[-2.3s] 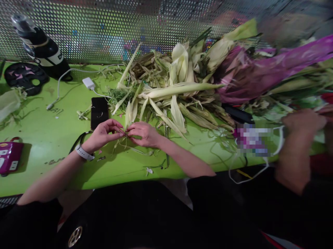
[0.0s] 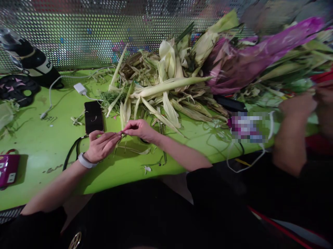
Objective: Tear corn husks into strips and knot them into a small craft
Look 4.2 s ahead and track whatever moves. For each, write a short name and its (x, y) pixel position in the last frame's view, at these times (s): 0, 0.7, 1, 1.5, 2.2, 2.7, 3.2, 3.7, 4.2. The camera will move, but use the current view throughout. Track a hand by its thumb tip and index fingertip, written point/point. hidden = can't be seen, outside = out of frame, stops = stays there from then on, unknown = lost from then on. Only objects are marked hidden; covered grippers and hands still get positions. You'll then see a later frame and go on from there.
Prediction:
small knotted corn husk strip: (122, 133) (122, 134) (123, 135) (123, 135) (122, 134) (120, 137) (122, 138) (123, 138) (124, 140)
left hand: (114, 141)/(121, 138) (116, 142)/(121, 138) (115, 141)/(122, 137) (117, 139)/(121, 139) (119, 137)/(123, 135) (119, 139)/(122, 137) (120, 141)/(122, 139) (120, 142)/(119, 142) (124, 145)/(124, 145)
right hand: (123, 134)/(123, 132) (122, 137)/(122, 135) (122, 135)/(124, 134) (125, 130)/(127, 130) (125, 137)/(124, 136) (125, 143)/(123, 139) (124, 138)/(125, 139) stops

